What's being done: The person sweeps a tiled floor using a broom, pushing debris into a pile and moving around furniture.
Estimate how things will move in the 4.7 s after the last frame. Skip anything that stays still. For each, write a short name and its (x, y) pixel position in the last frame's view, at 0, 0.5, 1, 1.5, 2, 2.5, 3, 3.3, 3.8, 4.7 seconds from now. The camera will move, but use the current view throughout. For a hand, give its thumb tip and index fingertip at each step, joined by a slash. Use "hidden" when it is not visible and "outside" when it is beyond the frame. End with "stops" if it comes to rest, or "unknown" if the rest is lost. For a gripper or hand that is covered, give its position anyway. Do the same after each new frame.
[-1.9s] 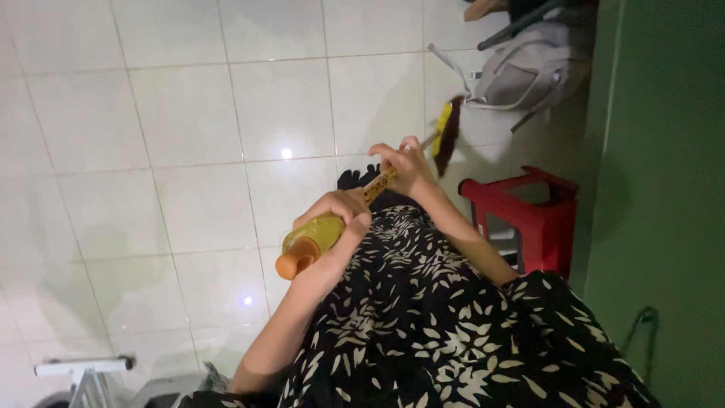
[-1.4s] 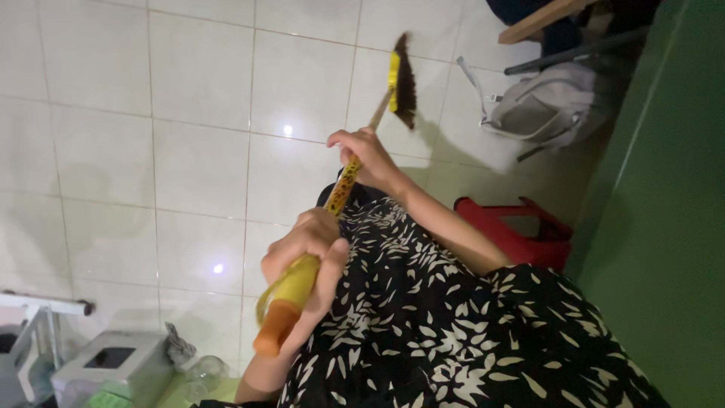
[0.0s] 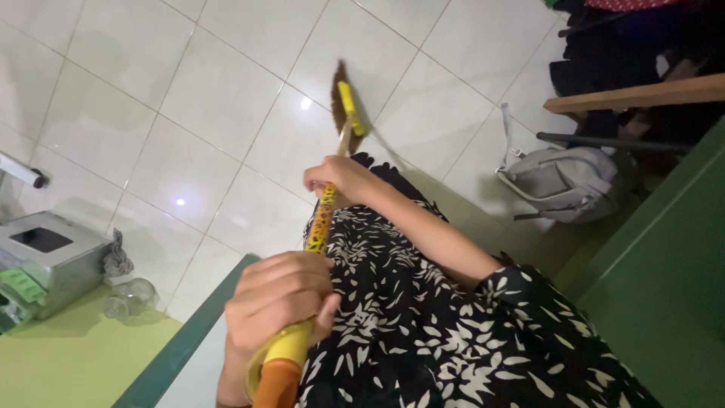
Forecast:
yellow broom with leopard-print handle: (326, 204) (331, 187) (322, 69) outside (211, 16) (243, 62) (287, 67) (316, 83) (301, 78) (222, 44)
left hand: (340, 286)/(317, 298) (282, 304)/(259, 274) (326, 88)/(294, 35) (253, 19)/outside (225, 43)/(219, 31) (280, 71)/(275, 66) (342, 91)/(343, 78) (369, 106)/(374, 95) (353, 93)/(353, 84) (255, 42)/(253, 39)
right hand: (317, 191)/(314, 189) (328, 170)/(314, 165) (245, 54)/(241, 47) outside outside (207, 29)/(236, 63) (177, 43)/(193, 56) (224, 77)/(243, 94) (220, 124)/(260, 145) (183, 48)/(189, 63)

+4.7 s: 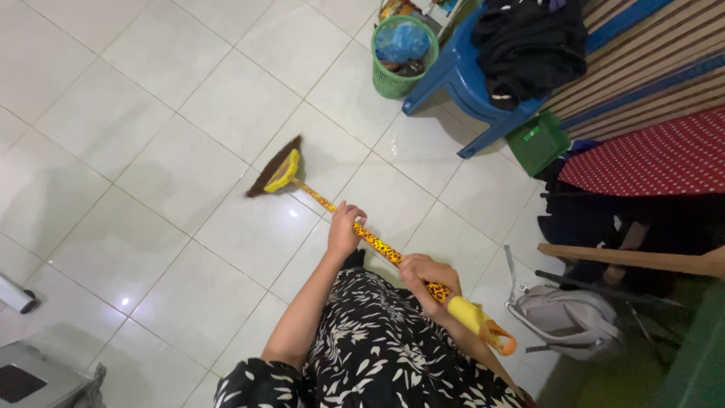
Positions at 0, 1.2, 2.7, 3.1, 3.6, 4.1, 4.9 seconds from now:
yellow broom with leopard-print handle: (370, 239) (479, 289) (442, 252) (493, 289) (446, 272) (422, 278) (470, 290)
left hand: (363, 220)/(361, 218) (460, 284)/(472, 282) (447, 237)/(438, 236) (496, 281)/(484, 274) (434, 260)/(418, 265) (417, 270)/(401, 271) (468, 288)/(453, 286)
right hand: (404, 274)/(406, 284) (540, 375)/(544, 401) (452, 283)/(463, 302) (530, 369)/(536, 380) (651, 341)/(616, 345) (516, 314)/(530, 338) (469, 366)/(511, 371)

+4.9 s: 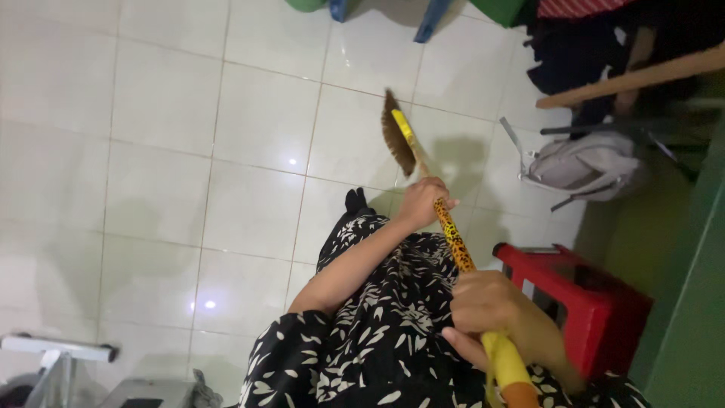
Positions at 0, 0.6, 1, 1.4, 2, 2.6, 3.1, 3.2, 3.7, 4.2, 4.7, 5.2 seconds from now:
yellow broom with leopard-print handle: (447, 224) (583, 278) (575, 292) (552, 277) (554, 238) (652, 196) (628, 166) (582, 150) (582, 107) (588, 63) (597, 19) (591, 7)
left hand: (456, 206)/(442, 209) (559, 264)/(550, 252) (542, 284)/(543, 270) (527, 248)/(525, 247) (531, 208)/(523, 213) (613, 201)/(626, 187) outside outside (640, 91)/(625, 84) (645, 53)/(636, 53) (653, 2)/outside outside
right hand: (446, 338)/(488, 332) outside outside outside (588, 356)/(626, 360) outside (608, 151)/(603, 172) (572, 142)/(573, 150) (531, 103)/(536, 126) (531, 81)/(545, 84) (542, 46)/(556, 43) (531, 41)/(547, 41)

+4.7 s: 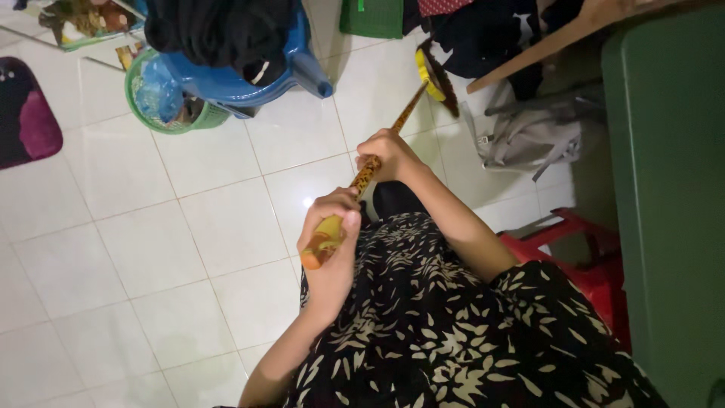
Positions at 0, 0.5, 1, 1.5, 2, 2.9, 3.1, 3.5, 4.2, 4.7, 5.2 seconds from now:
yellow broom with leopard-print handle: (368, 172) (350, 177) (333, 203) (382, 176) (395, 140) outside outside (394, 11) (386, 96) (437, 97) (453, 94)
left hand: (358, 213)/(351, 214) (337, 218)/(332, 223) (263, 309)/(279, 303) (329, 244)/(318, 237) (441, 182)/(389, 210) (355, 80)/(321, 46) (356, 79)/(340, 53) (381, 85)/(364, 71) (385, 105)/(366, 108) (436, 94)/(432, 89) (464, 74)/(453, 79)
right hand: (364, 167)/(372, 164) (347, 175)/(359, 171) (325, 212)/(335, 196) (362, 173)/(383, 177) (363, 136)/(384, 140) outside/(384, 4) outside/(398, 8) (360, 33)/(381, 48) outside (523, 51)/(551, 68) (492, 178)/(531, 164)

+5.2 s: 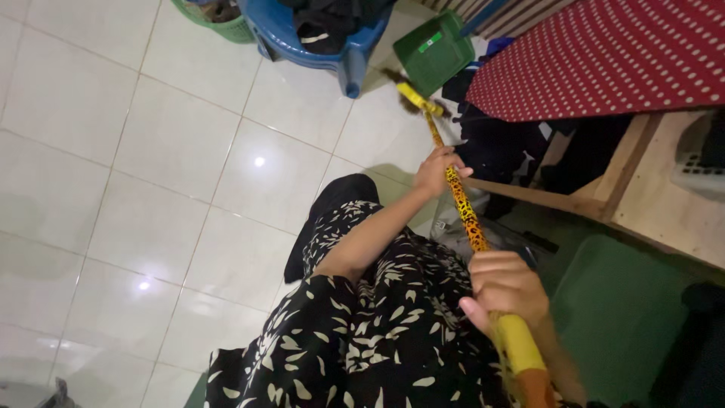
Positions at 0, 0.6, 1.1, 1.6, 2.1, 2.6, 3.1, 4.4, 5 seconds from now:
yellow broom with leopard-print handle: (458, 190) (477, 209) (335, 208) (250, 246) (260, 279) (236, 368) outside (306, 393) outside
left hand: (469, 175)/(458, 172) (473, 198)/(476, 180) (332, 195)/(330, 185) (258, 231)/(253, 220) (290, 241)/(274, 222) (282, 283)/(270, 282) (206, 371)/(199, 367) (323, 327)/(317, 316) outside
right hand: (458, 297)/(493, 307) (615, 350)/(632, 363) (558, 296)/(545, 274) (281, 297)/(303, 286) (212, 405)/outside outside outside outside outside

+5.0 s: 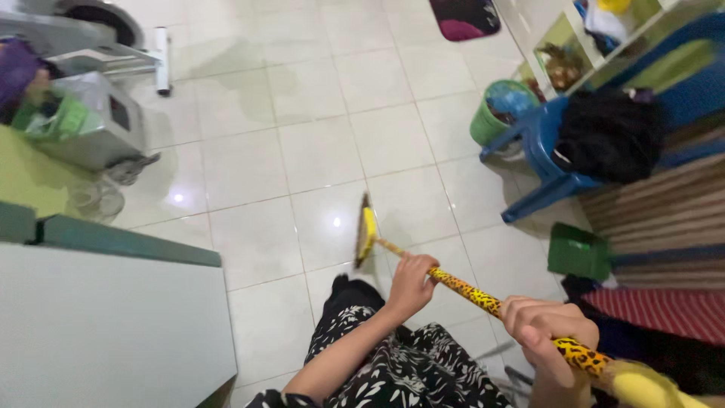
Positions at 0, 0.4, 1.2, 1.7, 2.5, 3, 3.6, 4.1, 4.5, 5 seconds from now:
yellow broom with leopard-print handle: (450, 281) (387, 292) (343, 339) (316, 387) outside outside outside outside outside outside
left hand: (436, 277)/(434, 266) (365, 291)/(364, 281) (339, 325)/(343, 310) (333, 363)/(337, 345) outside outside outside outside outside outside
right hand: (524, 333)/(541, 352) (449, 303)/(461, 321) (336, 361)/(349, 377) outside outside outside outside outside outside outside

